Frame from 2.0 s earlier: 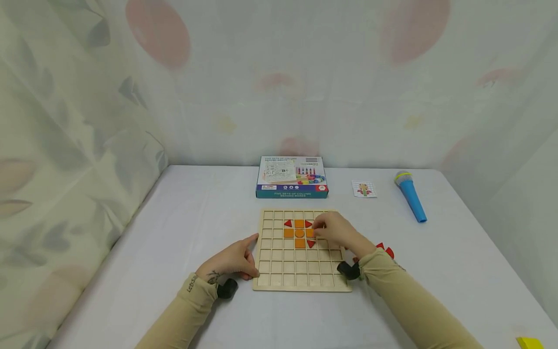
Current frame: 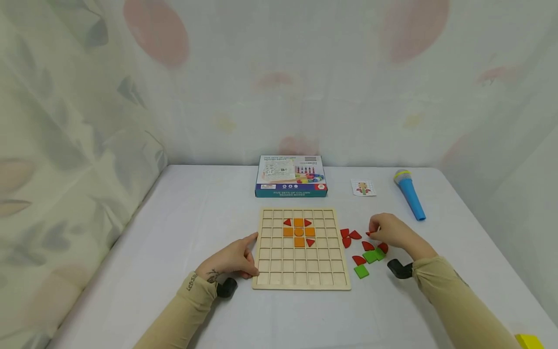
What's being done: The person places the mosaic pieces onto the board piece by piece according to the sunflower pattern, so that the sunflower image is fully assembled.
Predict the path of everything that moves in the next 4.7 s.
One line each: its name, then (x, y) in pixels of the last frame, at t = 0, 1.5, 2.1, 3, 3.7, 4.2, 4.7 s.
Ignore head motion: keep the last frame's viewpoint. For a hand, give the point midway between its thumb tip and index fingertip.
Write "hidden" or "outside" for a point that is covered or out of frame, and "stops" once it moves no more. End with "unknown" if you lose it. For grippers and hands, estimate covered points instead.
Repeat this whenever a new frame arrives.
red triangle tile: (369, 234) (288, 242) stops
green square tile: (379, 254) (379, 254) (379, 254) (379, 254) (379, 255) (379, 256) (330, 236)
right hand: (364, 237) (281, 244) (282, 235) (366, 248) (370, 260) (372, 264) (322, 237)

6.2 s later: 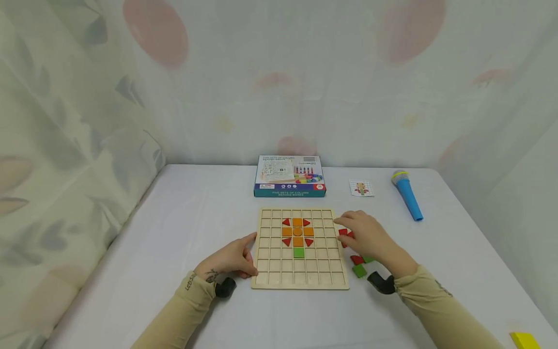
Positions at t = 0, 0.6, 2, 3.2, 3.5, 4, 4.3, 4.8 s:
green square tile: (368, 259) (367, 257) (300, 266) stops
green square tile: (359, 271) (359, 271) (359, 271) (359, 271) (359, 271) (361, 272) (360, 271) (306, 263)
right hand: (330, 233) (360, 259) (293, 268) (338, 257) (352, 272) (353, 278) (350, 277) (301, 267)

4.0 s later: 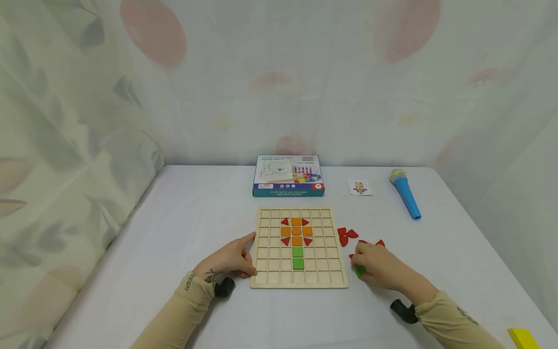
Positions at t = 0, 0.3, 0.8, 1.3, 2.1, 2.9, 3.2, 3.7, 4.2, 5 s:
green square tile: (360, 270) (359, 270) (305, 262) (298, 277) stops
red quarter-circle tile: (352, 234) (352, 234) (352, 234) (352, 234) hidden (350, 233) (346, 226) (318, 221) (308, 247) (309, 253)
right hand: (352, 277) (349, 276) (300, 266) (293, 281) (329, 224) (347, 237) (341, 229) (308, 221) (301, 249) (301, 255)

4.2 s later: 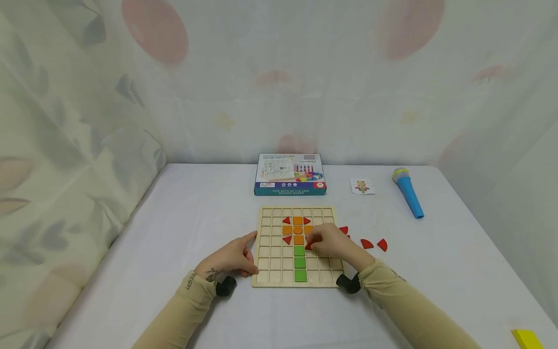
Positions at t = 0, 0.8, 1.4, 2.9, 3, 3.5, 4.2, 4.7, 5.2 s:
red quarter-circle tile: (344, 230) (344, 230) (344, 230) (332, 234) (328, 240) (323, 251) stops
right hand: (302, 248) (302, 254) (337, 217) (326, 233) (321, 239) (314, 251) (315, 245) (342, 232) (336, 241)

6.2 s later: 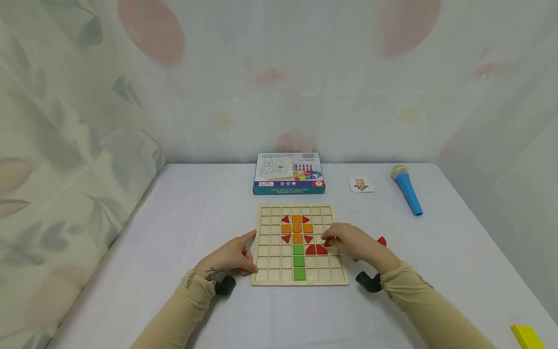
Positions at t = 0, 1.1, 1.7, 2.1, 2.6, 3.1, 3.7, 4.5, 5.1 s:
red quarter-circle tile: (329, 242) (310, 262) stops
red quarter-circle tile: (366, 241) (366, 241) (366, 241) (366, 241) hidden hidden (361, 239) (293, 237) (287, 250)
right hand: (320, 243) (301, 261) (301, 260) (308, 265) (316, 231) (353, 239) (355, 245) (284, 238) (279, 251)

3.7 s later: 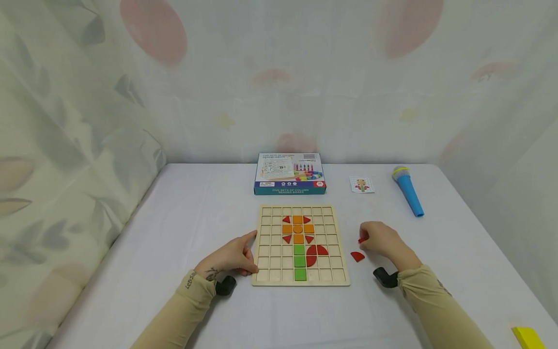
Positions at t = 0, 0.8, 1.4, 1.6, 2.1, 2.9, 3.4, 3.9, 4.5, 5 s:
red quarter-circle tile: (362, 239) (294, 237) (287, 250) stops
red quarter-circle tile: (382, 243) (382, 243) (382, 243) (382, 243) (382, 243) (383, 242) (381, 239) (315, 225) (275, 249) (276, 252)
right hand: (356, 245) (285, 238) (280, 251) (280, 252) (323, 220) (376, 247) (369, 244) (307, 225) (269, 248) (269, 252)

